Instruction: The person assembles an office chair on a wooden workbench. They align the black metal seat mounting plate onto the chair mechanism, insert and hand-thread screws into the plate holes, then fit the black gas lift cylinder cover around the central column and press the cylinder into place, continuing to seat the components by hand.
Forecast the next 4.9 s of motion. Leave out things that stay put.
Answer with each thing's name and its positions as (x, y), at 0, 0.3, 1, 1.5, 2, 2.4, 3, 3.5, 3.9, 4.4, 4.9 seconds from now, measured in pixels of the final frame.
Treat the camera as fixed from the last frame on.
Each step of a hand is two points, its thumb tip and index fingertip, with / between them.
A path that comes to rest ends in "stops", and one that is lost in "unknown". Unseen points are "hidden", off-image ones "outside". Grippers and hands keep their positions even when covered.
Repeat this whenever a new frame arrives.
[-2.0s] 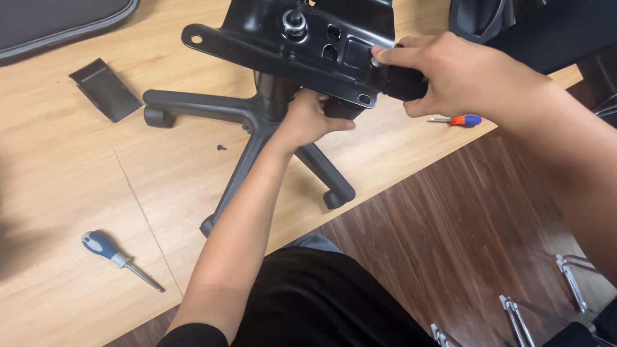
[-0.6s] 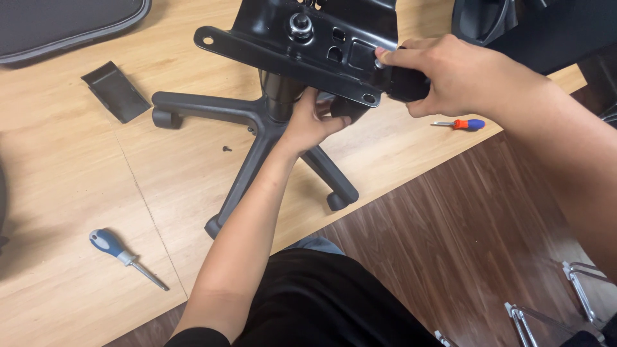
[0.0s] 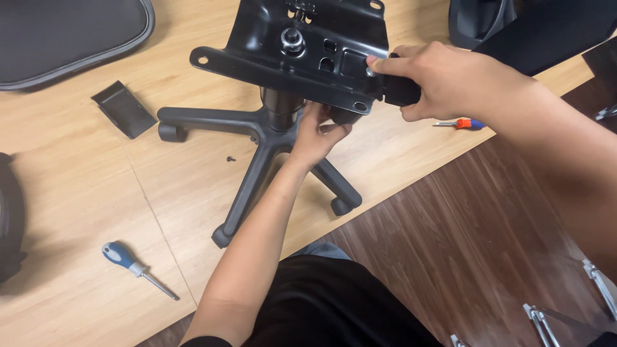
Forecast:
black metal seat mounting plate: (299, 50) (300, 45) (301, 46) (295, 52) (303, 41) (302, 42) (310, 45) stops
black cylindrical tension knob: (345, 116) (350, 118) (349, 118) (345, 118) (351, 114) (345, 116) (345, 123) (346, 129) (348, 125) (321, 123) (345, 118)
left hand: (348, 129)/(334, 91) (344, 126)/(332, 96) (360, 131)/(337, 96) (368, 109)/(359, 87) (382, 109)/(375, 90) (368, 122)/(362, 100) (335, 134)/(331, 107) (338, 131)/(337, 106) (342, 126)/(343, 107) (346, 122)/(344, 103) (364, 120)/(352, 90)
right hand: (411, 111)/(371, 63) (414, 110)/(374, 60) (414, 112)/(374, 61) (406, 113)/(367, 63) (411, 110)/(380, 56) (411, 112)/(377, 66) (419, 120)/(379, 77) (421, 126)/(382, 80) (420, 124)/(382, 75) (419, 122)/(382, 70) (410, 120)/(375, 68)

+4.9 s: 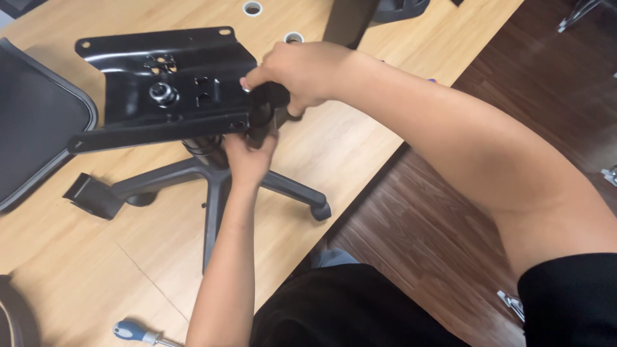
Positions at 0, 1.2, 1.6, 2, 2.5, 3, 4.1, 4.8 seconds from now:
black metal seat mounting plate: (172, 91) (182, 101) (179, 101) (180, 103) (181, 101) (181, 103) stops
black wheeled chair base with gas lift: (218, 166) (206, 186) stops
left hand: (275, 129)/(250, 108) (282, 134)/(258, 109) (290, 137)/(254, 104) (280, 139)/(260, 111) (279, 140)/(258, 115) (283, 137)/(257, 112) (279, 140)/(255, 118) (284, 143)/(263, 118)
right hand: (301, 113)/(245, 85) (307, 118)/(255, 93) (305, 115)/(253, 93) (306, 116)/(254, 94) (309, 114)/(256, 92) (308, 116)/(255, 94) (309, 119)/(258, 98) (311, 119)/(259, 98)

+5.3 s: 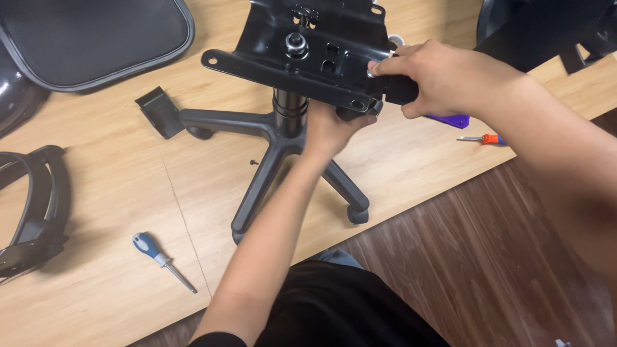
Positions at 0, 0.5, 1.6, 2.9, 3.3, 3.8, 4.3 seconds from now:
black metal seat mounting plate: (304, 51) (304, 53) (303, 55) (294, 60) (290, 62) (291, 66) (291, 72)
left hand: (373, 122)/(352, 86) (333, 108)/(346, 108) (368, 122)/(356, 92) (377, 105)/(364, 88) (365, 125)/(362, 105) (368, 122)/(361, 102) (368, 116)/(357, 100)
right hand: (411, 109)/(372, 69) (411, 109)/(373, 70) (407, 110)/(369, 71) (403, 110)/(363, 73) (398, 111)/(359, 75) (395, 111)/(357, 76) (393, 114)/(355, 78)

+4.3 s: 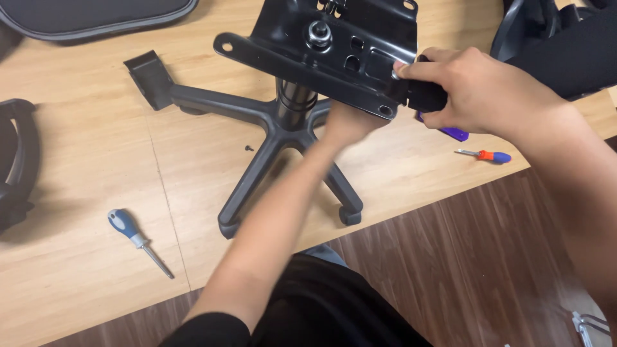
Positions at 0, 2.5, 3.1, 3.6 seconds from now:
black metal seat mounting plate: (328, 46) hidden (287, 52) hidden
black cylindrical tension knob: hidden (350, 77) (343, 95) (349, 94)
left hand: (394, 111)/(385, 91) (331, 104)/(331, 92) (340, 108)/(346, 101) (342, 109)/(345, 94)

